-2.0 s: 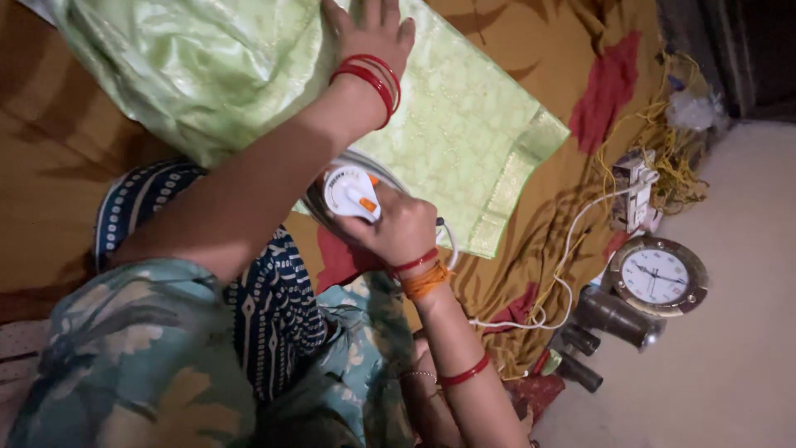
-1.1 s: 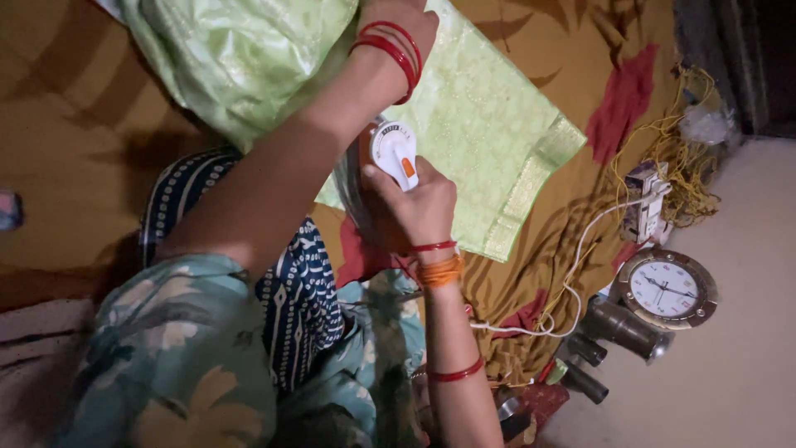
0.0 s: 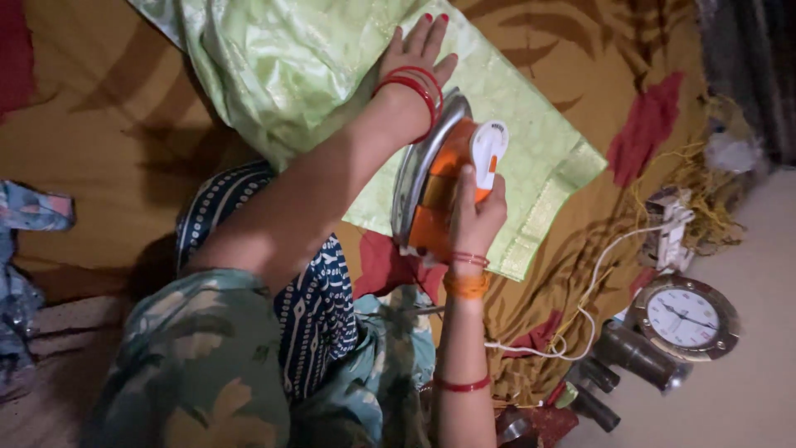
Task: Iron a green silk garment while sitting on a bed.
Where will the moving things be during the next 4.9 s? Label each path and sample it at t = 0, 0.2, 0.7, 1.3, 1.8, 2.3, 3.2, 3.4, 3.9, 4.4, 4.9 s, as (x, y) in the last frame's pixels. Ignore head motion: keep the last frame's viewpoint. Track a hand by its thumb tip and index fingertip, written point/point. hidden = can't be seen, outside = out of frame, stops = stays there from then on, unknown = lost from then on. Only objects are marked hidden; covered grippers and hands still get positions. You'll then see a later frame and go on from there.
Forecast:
orange and white electric iron: (445, 180) (450, 173) (480, 159) (503, 144) (508, 201) (513, 189) (572, 191) (556, 218) (554, 225) (532, 267) (492, 275)
left hand: (423, 110)/(452, 51) (420, 109)/(449, 51) (417, 116)/(460, 58) (414, 119)/(466, 61) (417, 113)/(466, 64) (448, 149)/(480, 88) (422, 125)/(433, 72) (419, 126)/(432, 72) (421, 125)/(434, 71) (422, 143)/(435, 91) (404, 202)/(423, 156)
right hand: (470, 169)/(468, 182) (474, 164)/(477, 178) (504, 147)/(506, 164) (535, 127)/(536, 138) (535, 190)/(530, 200) (544, 178)/(543, 189) (605, 181)/(598, 201) (585, 210)/(579, 225) (579, 217)/(579, 229) (541, 263)/(549, 260) (495, 281)/(501, 273)

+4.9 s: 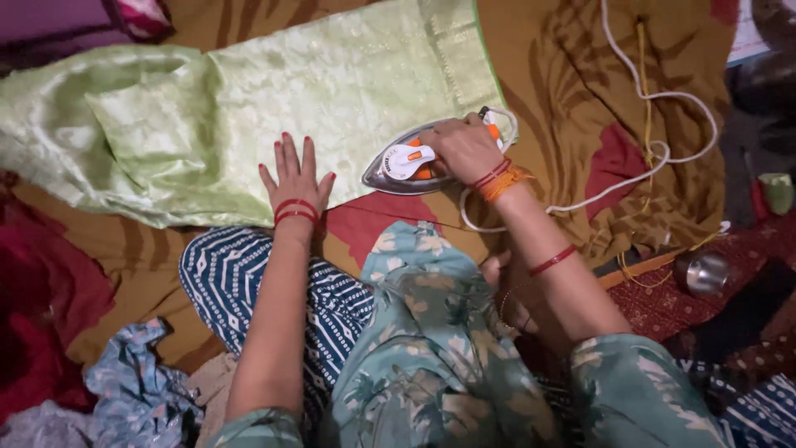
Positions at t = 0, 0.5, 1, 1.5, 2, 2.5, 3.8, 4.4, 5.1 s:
orange and white electric iron: (425, 157) (467, 131) (460, 122) (435, 142) (422, 139) (423, 133) (335, 177) (300, 184) (280, 182)
light green silk garment: (243, 124) (243, 124) (243, 124) (249, 115) (237, 113) (236, 102) (255, 118) (231, 130) (238, 128)
left hand: (332, 176)/(306, 137) (337, 189)/(310, 149) (317, 196)/(313, 163) (321, 200)/(322, 181) (304, 202)/(305, 178) (271, 182)/(274, 186) (230, 172)/(237, 179) (244, 168)/(241, 156) (240, 191)/(237, 183)
right hand: (434, 159)/(431, 147) (480, 114)/(471, 110) (469, 114)/(460, 105) (451, 120)/(442, 107) (448, 115)/(436, 102) (455, 128)/(450, 105) (334, 187)/(344, 157) (285, 198)/(288, 164) (265, 185)/(287, 162)

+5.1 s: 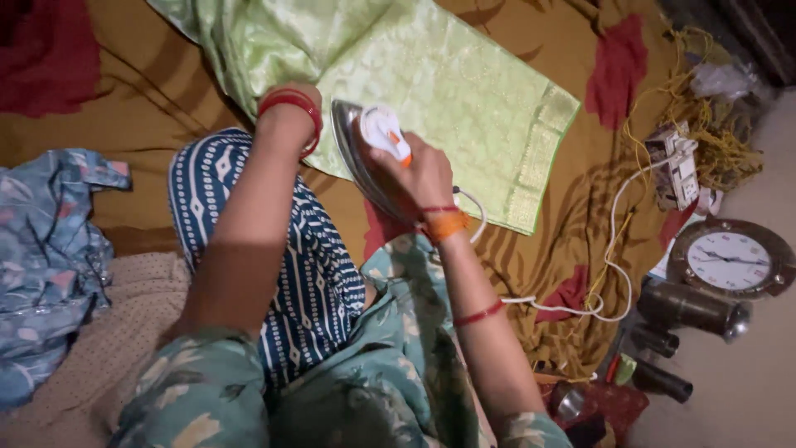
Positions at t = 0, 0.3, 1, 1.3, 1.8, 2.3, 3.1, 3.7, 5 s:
orange and white electric iron: (383, 159) (376, 183) (389, 183) (385, 162) (394, 180) (402, 154) (403, 161) (399, 155) (419, 183)
light green silk garment: (348, 72) (351, 81) (355, 81) (346, 84) (357, 83) (366, 74) (365, 79) (355, 78) (357, 93)
left hand: (305, 123)/(305, 112) (310, 112)/(309, 107) (329, 115)/(327, 115) (331, 120)/(332, 121) (340, 115)/(347, 111) (344, 111)/(349, 107) (349, 111)/(350, 92) (353, 115)/(356, 85) (367, 127)/(368, 87)
right hand: (375, 153)/(398, 147) (365, 184)/(390, 174) (392, 187)/(401, 170) (386, 157)/(399, 156) (393, 181)/(406, 173) (400, 142)/(413, 140) (402, 153)/(420, 143) (403, 144)/(419, 145) (427, 177)/(437, 184)

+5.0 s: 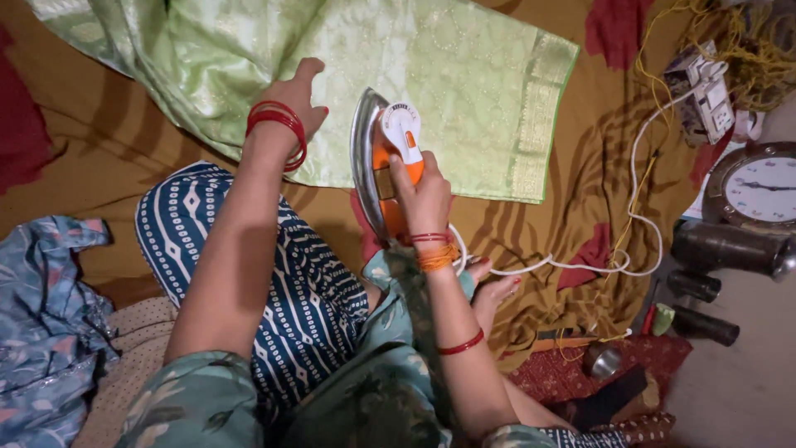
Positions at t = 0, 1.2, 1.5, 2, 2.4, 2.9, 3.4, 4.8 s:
orange and white electric iron: (389, 164) (422, 129) (449, 166) (482, 139) (497, 146) (531, 138) (544, 122) (566, 92)
light green silk garment: (298, 77) (303, 59) stops
left hand: (323, 112)/(315, 65) (347, 117)/(333, 71) (345, 119)/(331, 75) (348, 115)/(333, 71) (348, 116)/(333, 72) (347, 114)/(333, 68) stops
right hand: (395, 157)/(411, 161) (426, 111)/(441, 121) (454, 154)/(467, 164) (490, 122)/(502, 134) (513, 130)/(523, 141) (552, 122)/(557, 137) (564, 104)/(581, 115) (589, 70)/(605, 75)

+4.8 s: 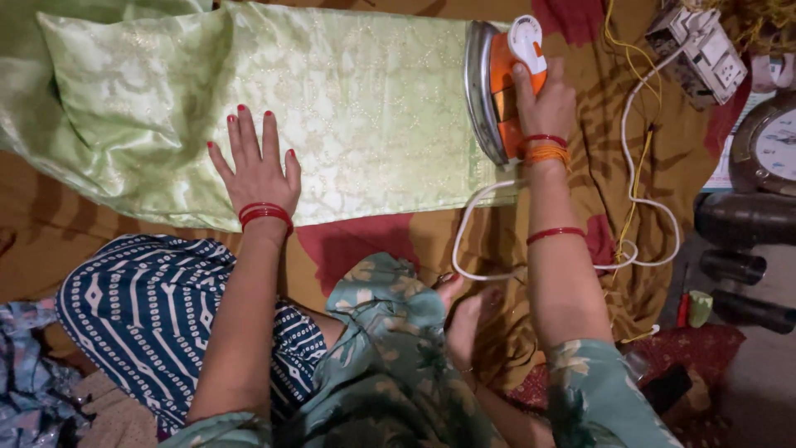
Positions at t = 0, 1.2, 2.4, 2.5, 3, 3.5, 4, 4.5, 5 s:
orange and white electric iron: (504, 91) (506, 88) (510, 92) (508, 96) (510, 94) (507, 93) (508, 105) (505, 134) (521, 133)
right hand: (518, 65)/(538, 66) (520, 62)/(542, 67) (528, 64)/(549, 72) (523, 70)/(545, 75) (528, 67)/(544, 69) (522, 66)/(543, 73) (524, 78)/(544, 80) (522, 112)/(542, 118) (536, 117)/(559, 122)

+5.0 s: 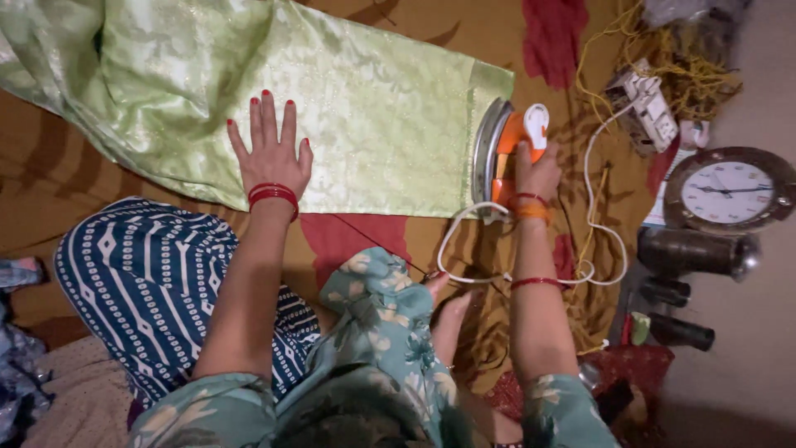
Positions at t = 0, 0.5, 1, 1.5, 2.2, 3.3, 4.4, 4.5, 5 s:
orange and white electric iron: (507, 156) (502, 216) (370, 215) (356, 177) (365, 185) (338, 93) (335, 80) (335, 80) (330, 126)
light green silk garment: (259, 100) (259, 100) (245, 109) (242, 109) (254, 115) (255, 99) (248, 98) (247, 96) (247, 108)
left hand: (304, 143)/(287, 101) (304, 150)/(287, 105) (283, 197)/(264, 126) (270, 183)/(266, 126) (256, 167)/(263, 120) (305, 176)/(308, 175) (322, 173)/(307, 173) (321, 170)/(305, 169) (287, 125)/(282, 107)
right hand: (522, 143)/(540, 150) (518, 212)/(532, 207) (381, 217)/(389, 196) (368, 175)/(384, 162) (372, 177)/(392, 171) (345, 78)/(363, 79) (342, 62)/(362, 67) (342, 60)/(361, 65) (336, 118)/(356, 120)

